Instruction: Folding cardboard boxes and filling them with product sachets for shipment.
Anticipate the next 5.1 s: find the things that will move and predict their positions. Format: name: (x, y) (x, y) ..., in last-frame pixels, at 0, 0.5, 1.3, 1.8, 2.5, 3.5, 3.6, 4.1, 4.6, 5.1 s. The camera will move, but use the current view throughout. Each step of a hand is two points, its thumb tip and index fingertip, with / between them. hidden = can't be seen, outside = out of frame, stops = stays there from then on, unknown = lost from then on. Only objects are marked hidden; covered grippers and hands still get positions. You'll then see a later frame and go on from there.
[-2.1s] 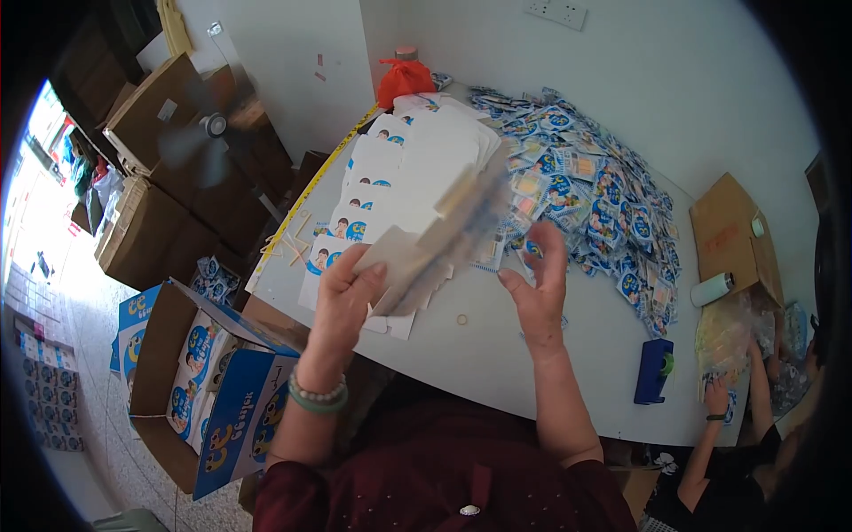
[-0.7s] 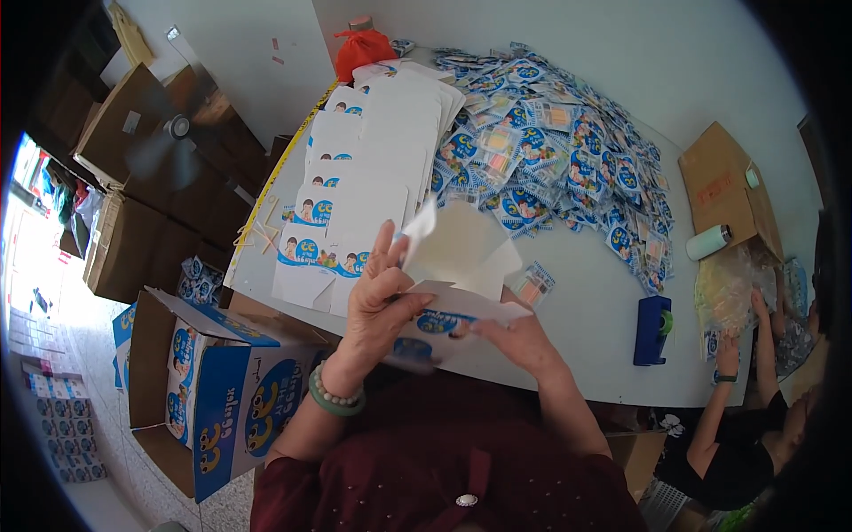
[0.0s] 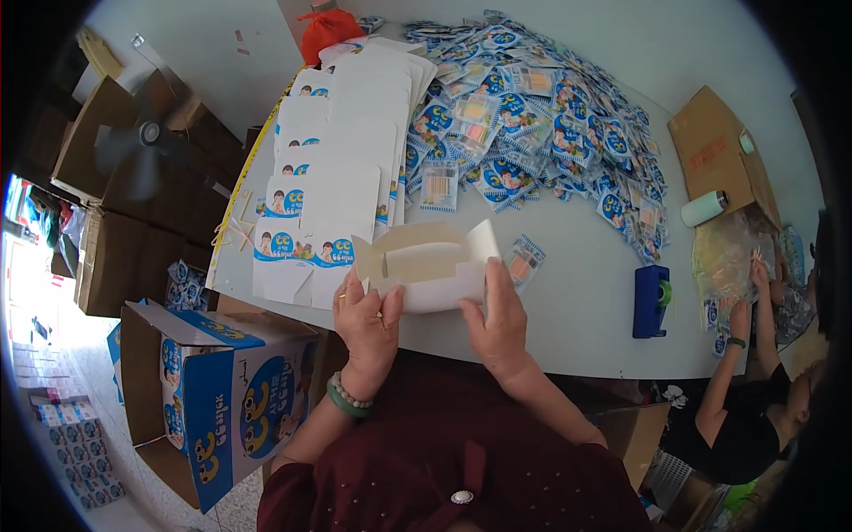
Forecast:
white and blue folding carton: (426, 270) (428, 273) (427, 277) (423, 280) (428, 290) (363, 260) (360, 263) (363, 275) stops
stack of blue sachets: (439, 185) (439, 185) (439, 185) (439, 185) (439, 185) (439, 185) (439, 185) (467, 222) (507, 272) (452, 304)
blue sachet with pink sticks: hidden hidden hidden hidden hidden hidden hidden hidden (657, 216) (614, 220)
left hand: (396, 297)/(387, 287) (384, 292)/(389, 246) (394, 260)/(393, 234) (404, 263)/(395, 237) (398, 258)/(387, 236) (346, 295)/(335, 289) (336, 291)/(324, 289) (403, 349)/(398, 342) (472, 300)/(474, 290) (448, 292)/(450, 286)
right hand: (464, 300)/(470, 272) (520, 267)/(513, 245) (469, 269)/(456, 241) (446, 272)/(449, 246) (444, 270)/(442, 253) (433, 297)/(420, 269) (437, 277)/(431, 255) (479, 235)/(487, 231) (503, 286)/(505, 273) (633, 205)/(649, 213)

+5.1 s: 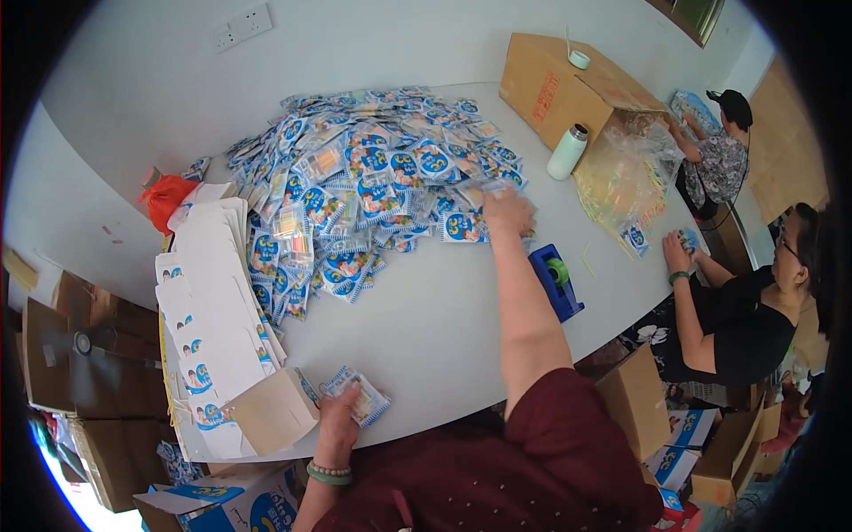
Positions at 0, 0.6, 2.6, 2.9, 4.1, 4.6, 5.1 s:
blue sachet with pink sticks: (460, 240) (404, 284) (425, 291) (438, 274) (463, 339) (365, 397) (362, 397)
blue sachet with yellow sticks: hidden hidden (429, 331) (429, 331) (429, 331) (429, 331) (410, 344)
left hand: (354, 385)/(355, 377) (356, 384)/(355, 371) (367, 384)/(362, 369) (371, 384)/(367, 372) (371, 385)/(370, 372) (362, 385)/(364, 374) (363, 388)/(363, 376)
right hand: (491, 199)/(514, 194) (431, 305)/(442, 298) (390, 339)/(391, 332) (445, 271)/(456, 266) (466, 339)/(465, 324) (391, 370)/(400, 360) (419, 348)/(422, 334)

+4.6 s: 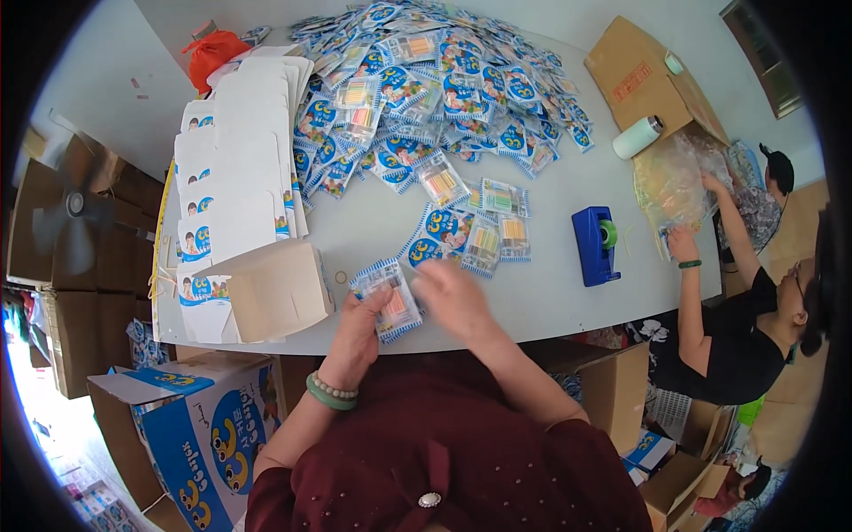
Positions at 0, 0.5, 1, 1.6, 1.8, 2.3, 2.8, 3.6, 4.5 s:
blue sachet with yellow sticks: (482, 245) (454, 255) (396, 281) (379, 295) (383, 293) (384, 294) hidden hidden hidden
blue sachet with orange and yellow sticks: (441, 180) (441, 180) (441, 180) (451, 180) (440, 234) (444, 229) (401, 292) (390, 306) (384, 306)
blue sachet with green sticks: (503, 198) (503, 198) (503, 198) (503, 198) (503, 198) (503, 198) (503, 198) (506, 190) (549, 260)
right hand: (424, 278)/(434, 270) (456, 265)/(463, 251) (397, 295)/(408, 278) (465, 182)/(477, 178) (458, 224)/(465, 223) (453, 234)/(466, 218) (400, 290)/(405, 285) (494, 204)/(490, 190) (563, 262)/(561, 249)

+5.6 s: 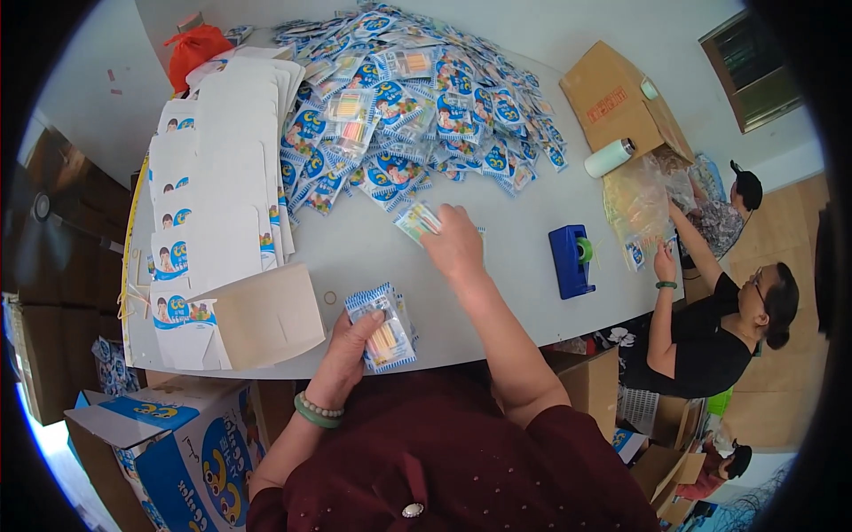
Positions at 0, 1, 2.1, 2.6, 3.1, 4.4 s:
white and blue folding carton: (268, 317) (268, 317) (270, 296) (270, 300) (260, 315) (238, 312)
stack of blue sachets: (381, 327) (403, 315) (299, 299) (294, 305) (283, 316) (251, 318)
blue sachet with green sticks: (421, 223) (408, 310) hidden hidden hidden hidden
left hand: (380, 311)/(386, 300) (380, 296)/(374, 289) (314, 302)/(255, 272) (293, 321)/(276, 285) (286, 330)/(257, 293) (369, 267)/(374, 248)
right hand: (430, 237)/(444, 223) (410, 322)/(406, 288) (354, 310)/(349, 297) (345, 311)/(340, 299) (360, 152)/(357, 118) (453, 236)/(451, 210)

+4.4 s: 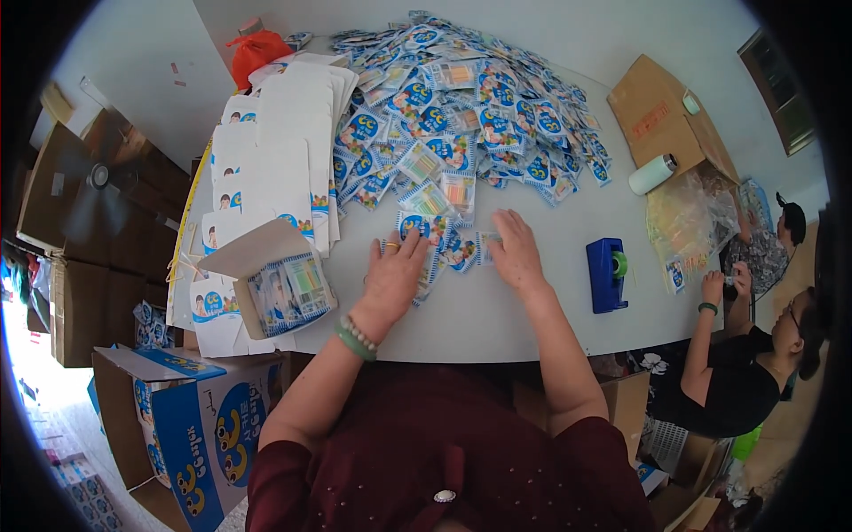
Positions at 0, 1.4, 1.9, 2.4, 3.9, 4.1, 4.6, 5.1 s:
second stack of blue sachets: (415, 263) (381, 298) (383, 306) (389, 289) (389, 299) (389, 295) (384, 298) (384, 302)
blue sachet with green and orange sticks: hidden hidden (437, 219) (437, 219) (498, 253) (507, 257) (385, 295) hidden
blue cartoon-printed sachet: hidden hidden hidden (451, 249) (451, 249) (451, 249) (451, 249) (416, 211)
left hand: (409, 262)/(415, 245) (383, 287)/(385, 276) (377, 295)/(380, 284) (388, 276)/(391, 271) (384, 283)/(383, 277) (383, 280)/(384, 275) (382, 281)/(383, 272) (387, 286)/(388, 281)
right hand: (493, 242)/(492, 216) (433, 227)/(436, 216) (437, 284)/(426, 283) (393, 288)/(402, 282) (510, 254)/(519, 252) (512, 260)/(520, 262) (426, 262)/(430, 259) (440, 224)/(444, 213)

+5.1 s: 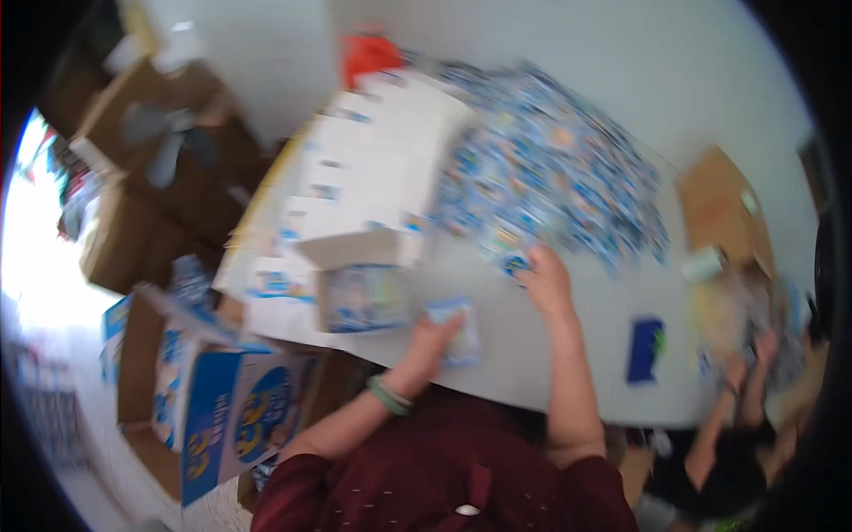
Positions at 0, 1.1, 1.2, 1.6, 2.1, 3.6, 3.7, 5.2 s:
second stack of blue sachets: (453, 331) (464, 322) (471, 320) (463, 323) (456, 324) (475, 315) (475, 314) (461, 322)
blue cartoon-printed sachet: (514, 259) (507, 317) (488, 324) (486, 327) (470, 324) hidden hidden hidden
left hand: (462, 317)/(462, 313) (464, 307)/(463, 295) (466, 307)/(476, 299) (457, 304)/(465, 298) (447, 305)/(454, 303) (457, 297)/(463, 292) (459, 296)/(467, 291) (468, 316)/(468, 302)
right hand: (524, 276)/(530, 267) (504, 306)/(508, 304) (483, 318)/(487, 320) (480, 321)/(480, 321) (515, 285)/(521, 280) (494, 324)/(488, 319) (494, 324)/(489, 319) (546, 240)/(568, 246)

